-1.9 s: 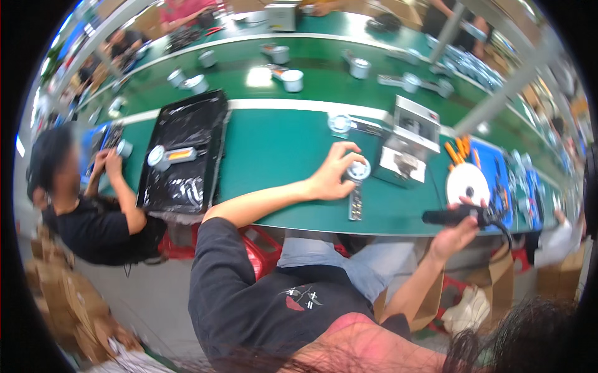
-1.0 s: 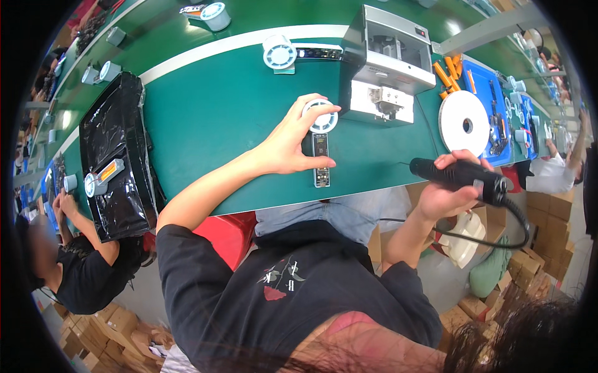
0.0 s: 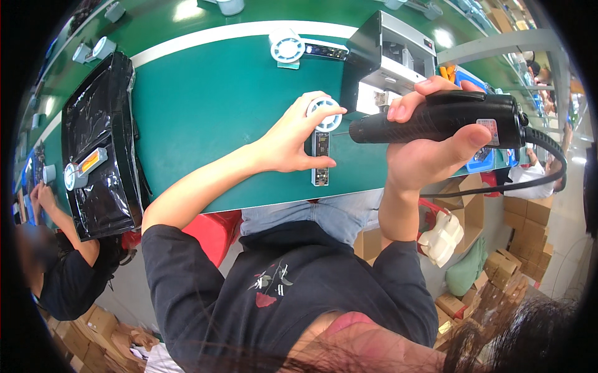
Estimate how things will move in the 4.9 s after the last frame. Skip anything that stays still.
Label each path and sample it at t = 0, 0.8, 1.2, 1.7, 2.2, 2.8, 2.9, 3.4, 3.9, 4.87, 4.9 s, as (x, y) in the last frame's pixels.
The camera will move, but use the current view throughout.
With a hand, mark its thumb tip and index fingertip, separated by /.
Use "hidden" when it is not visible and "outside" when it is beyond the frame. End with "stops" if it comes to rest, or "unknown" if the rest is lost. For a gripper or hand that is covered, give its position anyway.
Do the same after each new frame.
black electric screwdriver: (439, 119) (418, 117) (411, 112) (400, 134) (483, 114) (424, 188) (416, 183) (397, 188) (483, 147) (426, 167) (426, 167)
light blue handheld fan: (321, 137) (322, 138) (320, 137) (322, 138) (315, 117) stops
left hand: (328, 165)/(347, 112) (329, 164)/(346, 111) (329, 161)/(344, 109) (330, 163)/(345, 110) (328, 138)/(325, 87) (329, 148)/(330, 91) stops
right hand: (494, 139)/(456, 72) (449, 131)/(429, 68) (442, 134)/(418, 50) (410, 197)/(413, 70) (520, 102)/(508, 92) (462, 231)/(475, 154) (449, 217)/(465, 146) (404, 238)/(434, 152) (535, 145)/(516, 114) (460, 169)/(472, 131) (458, 168)/(471, 130)

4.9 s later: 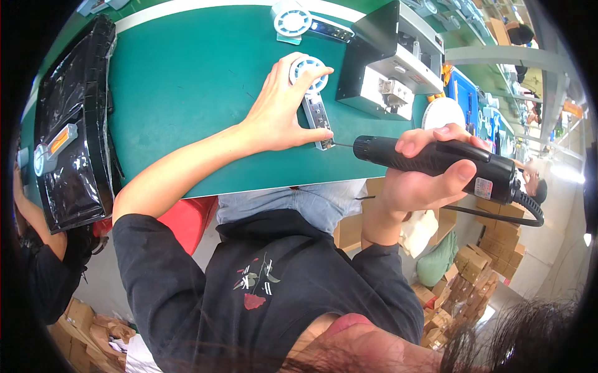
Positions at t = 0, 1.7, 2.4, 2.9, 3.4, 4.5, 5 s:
black electric screwdriver: (435, 163) (491, 135) (440, 108) (426, 106) (424, 121) (381, 163) (383, 165)
light blue handheld fan: (313, 99) (322, 109) (323, 113) (323, 113) (323, 114) outside outside
left hand: (323, 130)/(330, 70) (324, 138)/(338, 80) (328, 142)/(342, 86) (329, 142)/(341, 85) (328, 138)/(337, 83) outside outside
right hand: (473, 169)/(480, 132) (527, 129)/(526, 119) (478, 87)/(485, 72) (433, 69)/(462, 60) (425, 109)/(463, 80) (374, 147)/(379, 136) (377, 147)/(382, 148)

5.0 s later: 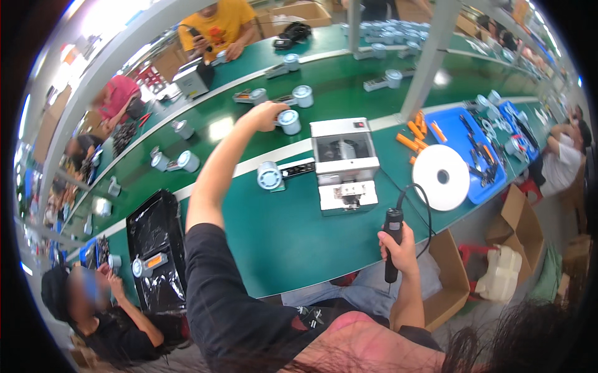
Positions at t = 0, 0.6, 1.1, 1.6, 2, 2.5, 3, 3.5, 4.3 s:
light blue handheld fan: (282, 120) (284, 235) (311, 256) stops
left hand: (271, 123)/(288, 110) (292, 225)/(269, 179) (313, 265)/(300, 244) (314, 270)/(312, 251) (305, 270)/(310, 252) (313, 263)/(307, 252) (310, 267)/(311, 258) (317, 274)/(316, 259) (303, 268)/(312, 255)

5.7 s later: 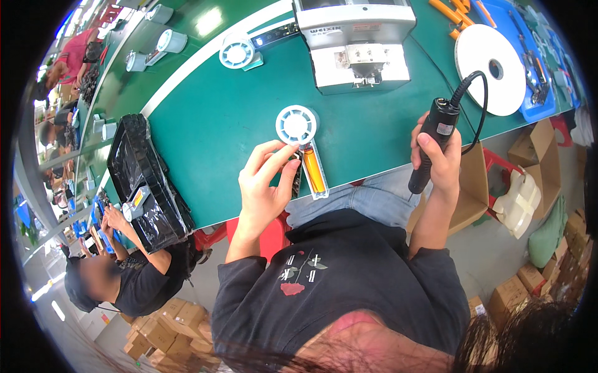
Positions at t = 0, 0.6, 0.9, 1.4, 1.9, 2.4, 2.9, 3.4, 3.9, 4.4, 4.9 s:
black electric screwdriver: (433, 146) (433, 146) (432, 146) (513, 142) (452, 0) (357, 104) (319, 120) (333, 130) (313, 143) (298, 151) (352, 100)
light blue handheld fan: (306, 148) (307, 147) (314, 144) (323, 135) stops
left hand: (296, 160)/(294, 144) (308, 151)/(285, 122) (316, 149)/(296, 100) (327, 141)/(306, 90) (333, 148)/(309, 90) (335, 147)/(310, 89) (336, 150)/(310, 91) (336, 148)/(310, 89) (335, 149)/(310, 92) (334, 148)/(309, 90) (332, 144)/(299, 85)
right hand: (417, 135)/(419, 121) (417, 134)/(419, 120) (417, 132)/(419, 119) (552, 123)/(546, 79) unknown

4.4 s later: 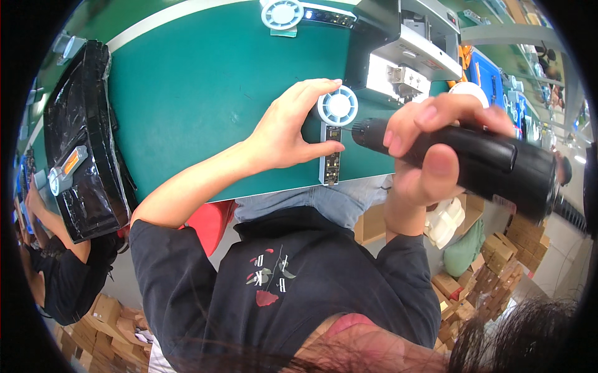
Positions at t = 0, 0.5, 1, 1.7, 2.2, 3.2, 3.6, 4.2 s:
black electric screwdriver: (458, 159) (474, 136) (519, 115) (447, 207) (433, 207) (411, 230) (479, 195) (505, 121)
light blue handheld fan: (333, 131) (332, 130) (320, 103) stops
left hand: (335, 145)/(342, 84) (333, 141)/(332, 75) (334, 140)/(336, 71) (335, 143)/(344, 79) (334, 140)/(342, 79) (338, 140)/(344, 74) (331, 120)/(344, 77) (326, 119)/(336, 77)
right hand: (416, 156)/(496, 101) (472, 110)/(515, 90) (537, 76)/(535, 80) (458, 204)/(512, 170) (427, 193)/(495, 167) (385, 238)/(478, 218) (518, 215)/(550, 179) (528, 88)/(539, 95)

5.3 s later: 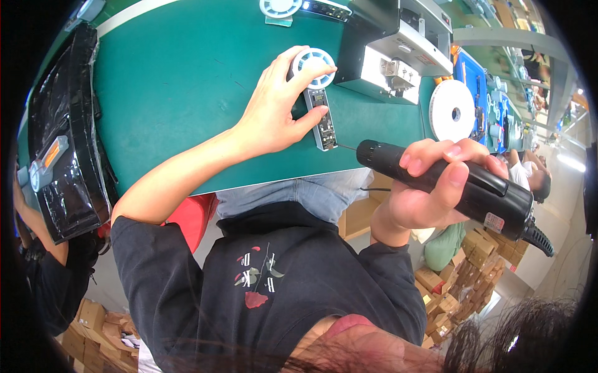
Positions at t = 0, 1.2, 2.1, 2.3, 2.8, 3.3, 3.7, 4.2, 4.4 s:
black electric screwdriver: (445, 182) (505, 110) (437, 78) (431, 81) (427, 85) (420, 87) (474, 146) (406, 153) (407, 155)
left hand: (320, 110)/(334, 70) (315, 109)/(323, 58) (324, 109)/(330, 59) (322, 110)/(329, 59) (324, 110)/(332, 57) (323, 111)/(330, 59) (322, 108)/(327, 60) (313, 111)/(321, 64) (310, 112)/(318, 65)
right hand: (459, 173)/(501, 152) (523, 77)/(540, 86) (413, 17)/(470, 22) (397, 25)/(460, 22) (372, 36)/(454, 9) (342, 49)/(432, 3) (478, 126)/(505, 106) (398, 138)/(404, 125) (399, 141)/(405, 127)

